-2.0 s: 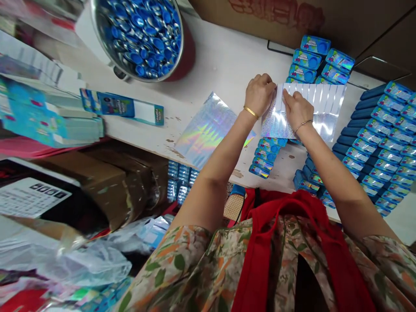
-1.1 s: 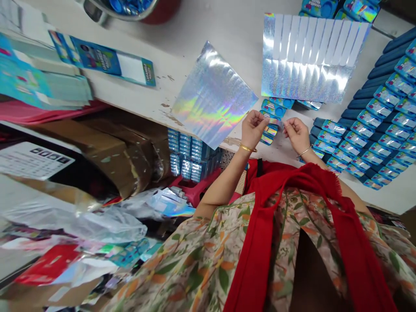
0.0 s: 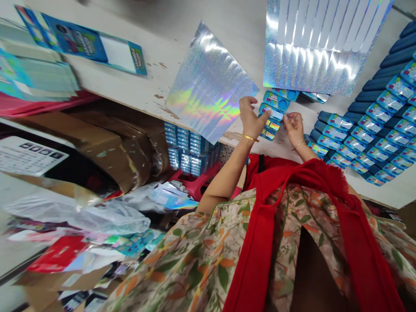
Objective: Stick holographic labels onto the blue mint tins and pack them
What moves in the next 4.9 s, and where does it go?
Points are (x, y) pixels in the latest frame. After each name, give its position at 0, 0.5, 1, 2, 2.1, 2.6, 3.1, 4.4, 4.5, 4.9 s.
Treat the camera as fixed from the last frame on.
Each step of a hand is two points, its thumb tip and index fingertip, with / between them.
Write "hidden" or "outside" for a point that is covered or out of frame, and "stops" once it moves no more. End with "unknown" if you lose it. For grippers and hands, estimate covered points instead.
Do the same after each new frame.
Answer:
holographic label sheet with white backing: (320, 45) (319, 46) (316, 60) (318, 50) (314, 52) (314, 48) (314, 48) (314, 48) (314, 48) (304, 57)
holographic label strip: hidden hidden (276, 31) (271, 54) (270, 83) (284, 108) (282, 107) (279, 104) stops
left hand: (274, 108)/(259, 103) (269, 40)/(260, 29) (284, 23)/(279, 14) (261, 57)/(253, 66) (265, 77)/(256, 82) (282, 103)/(270, 105) (279, 101)/(268, 103) (276, 101)/(260, 90) (271, 96)/(253, 86) (267, 49)/(257, 47)
right hand: (284, 113)/(285, 118) (305, 69)/(302, 66) (287, 19)/(287, 17) (293, 15)/(292, 4) (304, 34)/(297, 30) (295, 107)/(293, 114) (298, 104)/(294, 113) (285, 100)/(284, 110) (282, 105)/(285, 117) (382, 42)/(386, 36)

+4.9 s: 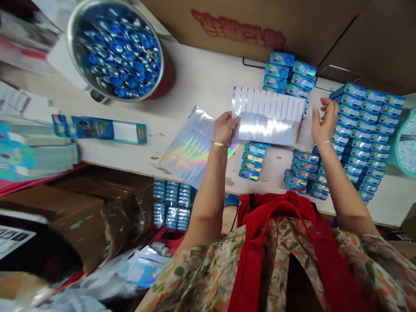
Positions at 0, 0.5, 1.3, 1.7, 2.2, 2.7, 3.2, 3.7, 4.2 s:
holographic label sheet with white backing: (268, 118) (258, 170) (247, 163) (254, 168) (253, 171) (258, 221) (260, 175) (259, 152) (257, 153)
row of blue mint boxes: (302, 81) (292, 108) (315, 107) stops
left hand: (241, 117)/(235, 116) (252, 154)/(246, 136) (308, 147)/(318, 134) (228, 152)/(214, 140) (235, 179)/(230, 177) (247, 200)/(229, 180) (244, 143)/(236, 132) (255, 121)/(254, 122) (270, 114)/(272, 116)
right hand: (313, 106)/(316, 102) (290, 85)/(299, 64) (310, 93)/(314, 75) (278, 138)/(281, 115) (245, 191)/(243, 152) (241, 206)/(254, 192) (265, 153)/(275, 155) (273, 116)/(275, 123) (273, 109)/(274, 121)

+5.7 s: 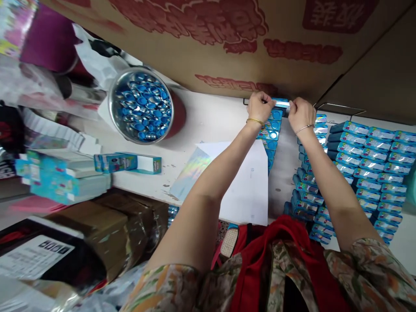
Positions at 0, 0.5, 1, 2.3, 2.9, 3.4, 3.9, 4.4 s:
holographic label sheet with white backing: (242, 180) (242, 180) (242, 180) (250, 198) (250, 196) (255, 202) (261, 199) (257, 199)
holographic label strip: hidden hidden hidden (272, 166) (265, 137) (232, 125) (250, 114) (246, 132)
holographic label strip: hidden hidden hidden hidden hidden (251, 164) (268, 144) (261, 166)
right hand: (289, 98)/(290, 106) (291, 100)/(291, 105) (283, 116)/(282, 119) (270, 159)/(272, 159) (269, 155)/(271, 157) (267, 163)/(267, 163) (275, 145)/(274, 150) (264, 171)/(270, 173)

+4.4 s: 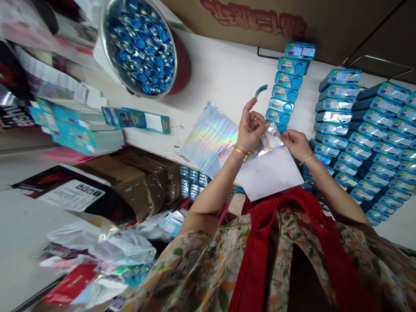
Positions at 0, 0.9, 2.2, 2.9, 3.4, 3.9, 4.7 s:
holographic label sheet with white backing: (266, 165) (264, 159) (264, 159) (264, 159) (265, 167) (273, 173) (329, 167)
holographic label strip: (261, 89) (294, 93) (294, 73) (297, 67) stops
left hand: (271, 124)/(257, 98) (285, 85)/(276, 88) (290, 68)/(278, 54) (294, 44)/(282, 33) (250, 136)/(253, 128) (268, 146)/(272, 143) (317, 137)/(311, 137)
right hand: (276, 136)/(282, 141) (303, 93)/(297, 97) (303, 67)/(302, 71) (283, 101)/(296, 78) (290, 133)/(289, 126) (284, 141)/(282, 141) (345, 126)/(345, 128)

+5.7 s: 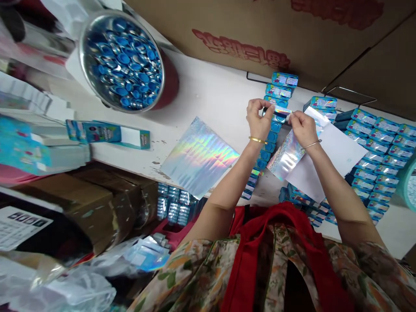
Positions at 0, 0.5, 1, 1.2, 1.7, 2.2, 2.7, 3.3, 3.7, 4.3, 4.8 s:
holographic label sheet with white backing: (318, 158) (318, 158) (318, 158) (318, 158) (313, 171) (316, 171) (323, 161) (329, 160) (329, 160) (329, 160) (323, 168)
holographic label strip: hidden hidden hidden hidden hidden (324, 132) (326, 160) (279, 122) (278, 117) stops
right hand: (290, 113)/(290, 125) (289, 107)/(285, 116) (281, 115)/(280, 107) (285, 120)/(284, 110) (327, 135)/(326, 122) (331, 131)/(325, 135) (349, 129)/(346, 121) (288, 120)/(285, 129) (287, 115)/(286, 119) (281, 132)/(278, 134) (340, 133)/(337, 126)

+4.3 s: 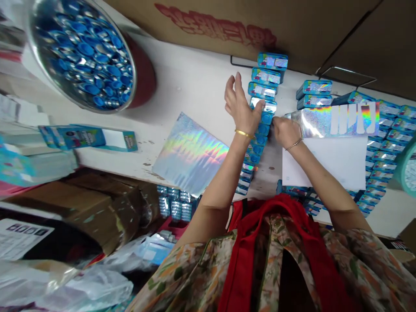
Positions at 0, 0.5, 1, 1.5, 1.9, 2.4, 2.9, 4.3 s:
holographic label sheet with white backing: (326, 147) (319, 158) (320, 161) (336, 158) (336, 158) (336, 158) (336, 158) (337, 166)
holographic label strip: hidden hidden (328, 130) (306, 136) (268, 121) (265, 116) stops
left hand: (266, 94)/(249, 73) (327, 130)/(323, 121) (329, 134)/(327, 134) (299, 131)/(287, 133) (259, 116)/(253, 120) (260, 112)/(252, 112) (258, 107)/(239, 89) (347, 142)/(344, 146)
right hand: (275, 121)/(271, 125) (337, 119)/(335, 112) (339, 119)/(332, 123) (317, 141)/(308, 132) (277, 121)/(278, 130) (274, 118)/(276, 126) (267, 123)/(268, 131) (353, 122)/(344, 127)

